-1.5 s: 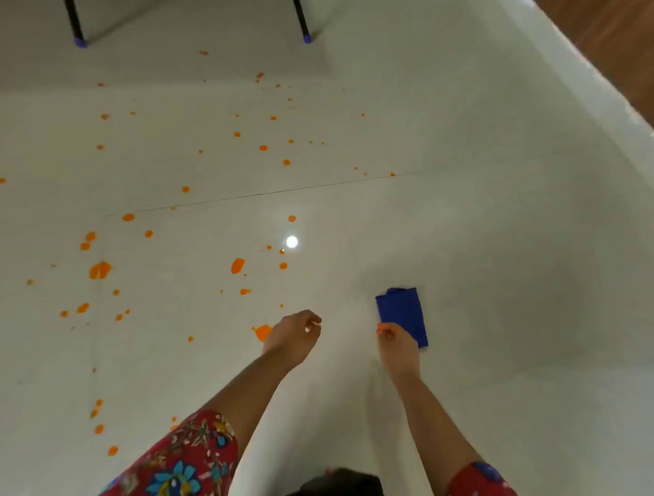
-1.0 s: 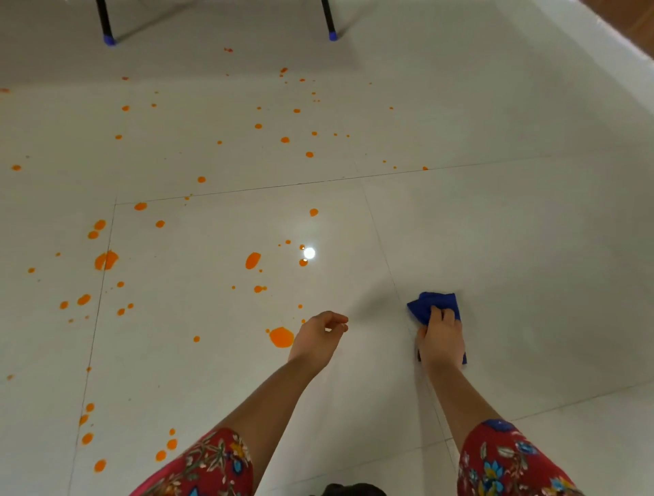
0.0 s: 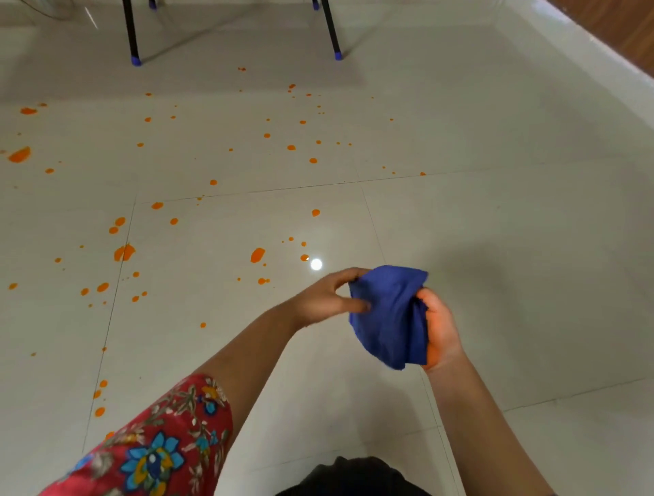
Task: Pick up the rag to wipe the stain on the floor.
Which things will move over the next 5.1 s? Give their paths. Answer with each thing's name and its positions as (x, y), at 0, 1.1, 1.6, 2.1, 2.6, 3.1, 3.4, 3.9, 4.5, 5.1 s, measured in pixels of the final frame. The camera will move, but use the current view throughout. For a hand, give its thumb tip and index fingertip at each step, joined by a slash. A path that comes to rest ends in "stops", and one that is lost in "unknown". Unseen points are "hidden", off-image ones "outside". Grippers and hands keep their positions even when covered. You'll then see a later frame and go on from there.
blue cloth rag: (390, 315) (244, 389) (273, 427) (251, 460) (200, 465) (174, 443) (173, 413) (155, 374) (124, 389) (165, 395)
left hand: (368, 308)/(377, 282) (166, 417)/(174, 391) (87, 483)/(54, 455) outside/(54, 475) (66, 489)/(27, 464) (57, 456)/(29, 437) (56, 456)/(34, 437) (50, 458)/(30, 436) (51, 458)/(25, 437) (43, 491)/(39, 457)
right hand: (402, 287)/(379, 287) (260, 446)/(237, 423) (253, 451)/(238, 415) (233, 481)/(214, 469) (187, 493)/(159, 476) (165, 471)/(137, 466) (161, 434)/(139, 416) (137, 387)/(127, 369) (110, 403)/(95, 390) (158, 417)/(132, 413)

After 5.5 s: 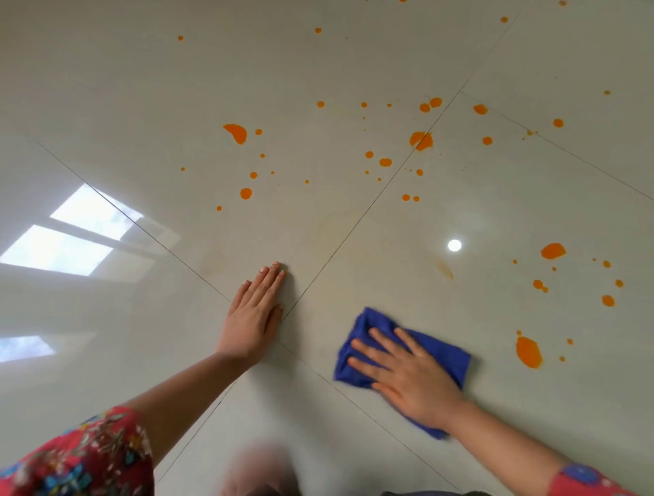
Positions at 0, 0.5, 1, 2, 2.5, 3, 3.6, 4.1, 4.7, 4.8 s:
blue cloth rag: (404, 370) (454, 344) (432, 272) (281, 227) (305, 220) (282, 210) (220, 216) (233, 174) (290, 133) (285, 169)
left hand: (279, 303)/(281, 271) (333, 305)/(332, 266) (292, 267)/(278, 229) (241, 247)/(183, 193) (225, 252)/(156, 200) (222, 258)/(155, 204) (223, 256)/(155, 203) (234, 230)/(173, 171) (244, 222)/(191, 160) (244, 222)/(189, 161)
right hand: (372, 379)/(351, 352) (421, 337)/(414, 303) (402, 263)/(399, 236) (253, 232)/(245, 208) (277, 226)/(268, 203) (252, 208)/(254, 180) (187, 223)/(174, 201) (204, 175)/(197, 156) (264, 123)/(271, 106) (259, 161)/(267, 140)

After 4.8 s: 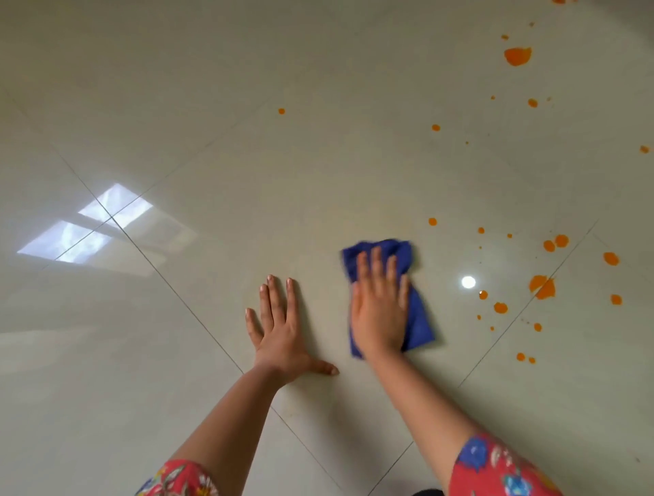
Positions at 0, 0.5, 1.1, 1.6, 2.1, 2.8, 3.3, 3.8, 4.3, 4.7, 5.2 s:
blue cloth rag: (386, 298) (406, 328) (400, 336) (431, 428) outside outside outside outside outside outside outside
left hand: (345, 373)/(284, 278) (346, 374)/(287, 277) (342, 375)/(287, 278) (350, 365)/(311, 286) (438, 371)/(431, 314) (533, 449)/(523, 404) (551, 478)/(535, 422) outside/(550, 431) outside/(585, 447) outside/(576, 440) (609, 487)/(584, 429)
right hand: (358, 282)/(368, 255) (376, 316)/(379, 286) (369, 326)/(372, 292) (404, 439)/(388, 400) (473, 491)/(470, 445) outside/(543, 486) outside outside outside outside outside

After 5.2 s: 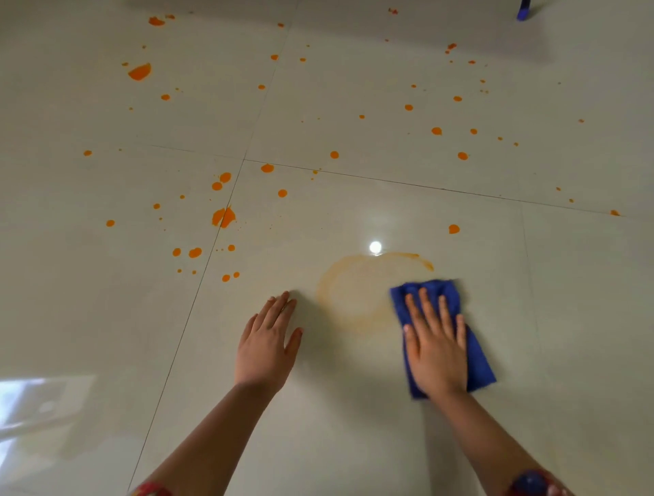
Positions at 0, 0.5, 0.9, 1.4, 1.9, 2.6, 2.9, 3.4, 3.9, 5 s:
blue cloth rag: (440, 337) (421, 323) (449, 234) (452, 240) (420, 277) (372, 293) (481, 379) (542, 373) (537, 322) (382, 223)
left hand: (300, 326)/(292, 297) (291, 320)/(291, 303) (291, 320)/(291, 301) (291, 319)/(291, 298) (286, 318)/(286, 296) (283, 320)/(285, 297) (330, 314)/(330, 288) (363, 320)/(364, 287) (365, 319)/(366, 285) (329, 276)/(323, 246)
right hand: (409, 328)/(415, 298) (390, 318)/(390, 288) (424, 224)/(437, 205) (426, 226)/(439, 207) (391, 267)/(396, 245) (343, 288)/(347, 261) (447, 364)/(454, 333) (508, 348)/(526, 325) (507, 301)/(523, 281) (359, 221)/(357, 199)

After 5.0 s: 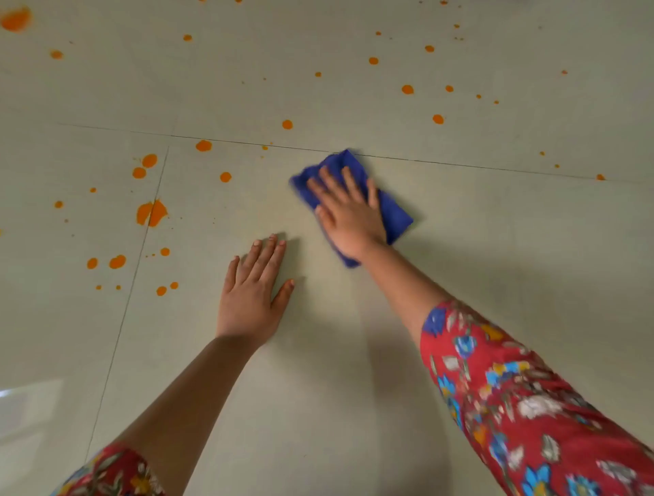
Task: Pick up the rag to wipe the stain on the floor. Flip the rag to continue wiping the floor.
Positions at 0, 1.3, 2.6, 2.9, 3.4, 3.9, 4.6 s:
blue cloth rag: (349, 207) (359, 339) (188, 283) (85, 250) outside (0, 277) (122, 287)
left hand: (288, 279)/(279, 242) (200, 365)/(204, 335) (148, 229)/(209, 234) (55, 215)/(148, 222) outside/(18, 247) outside (60, 328)/(78, 267)
right hand: (321, 206)/(317, 179) (323, 344)/(311, 310) (232, 255)/(209, 251) (49, 250)/(104, 238) (162, 300)/(184, 227) (15, 205)/(4, 210) (158, 243)/(166, 205)

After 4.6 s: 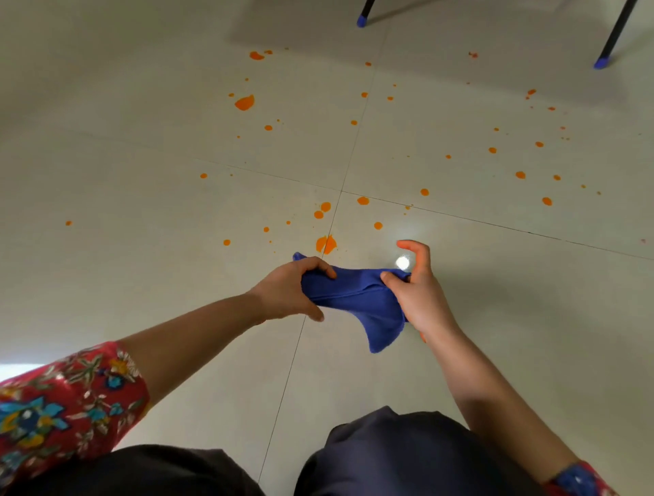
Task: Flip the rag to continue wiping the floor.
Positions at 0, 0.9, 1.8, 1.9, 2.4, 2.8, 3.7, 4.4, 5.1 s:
blue cloth rag: (360, 297) (349, 325) (339, 303) (341, 329) (338, 318) (319, 310) (309, 253) (248, 279) (191, 240)
left hand: (324, 315)/(336, 280) (296, 294)/(304, 304) (254, 324)/(223, 276) (254, 323)/(224, 277) (254, 323)/(224, 277) (253, 323)/(223, 277) (183, 290)/(174, 268) (142, 293)/(123, 274) (61, 279)/(38, 264)
right hand: (384, 272)/(391, 250) (380, 299)/(380, 292) (314, 300)/(308, 273) (315, 331)/(305, 303) (314, 324)/(298, 301) (299, 318)/(276, 299) (292, 255)/(278, 234) (233, 291)/(209, 279) (168, 245)/(156, 227)

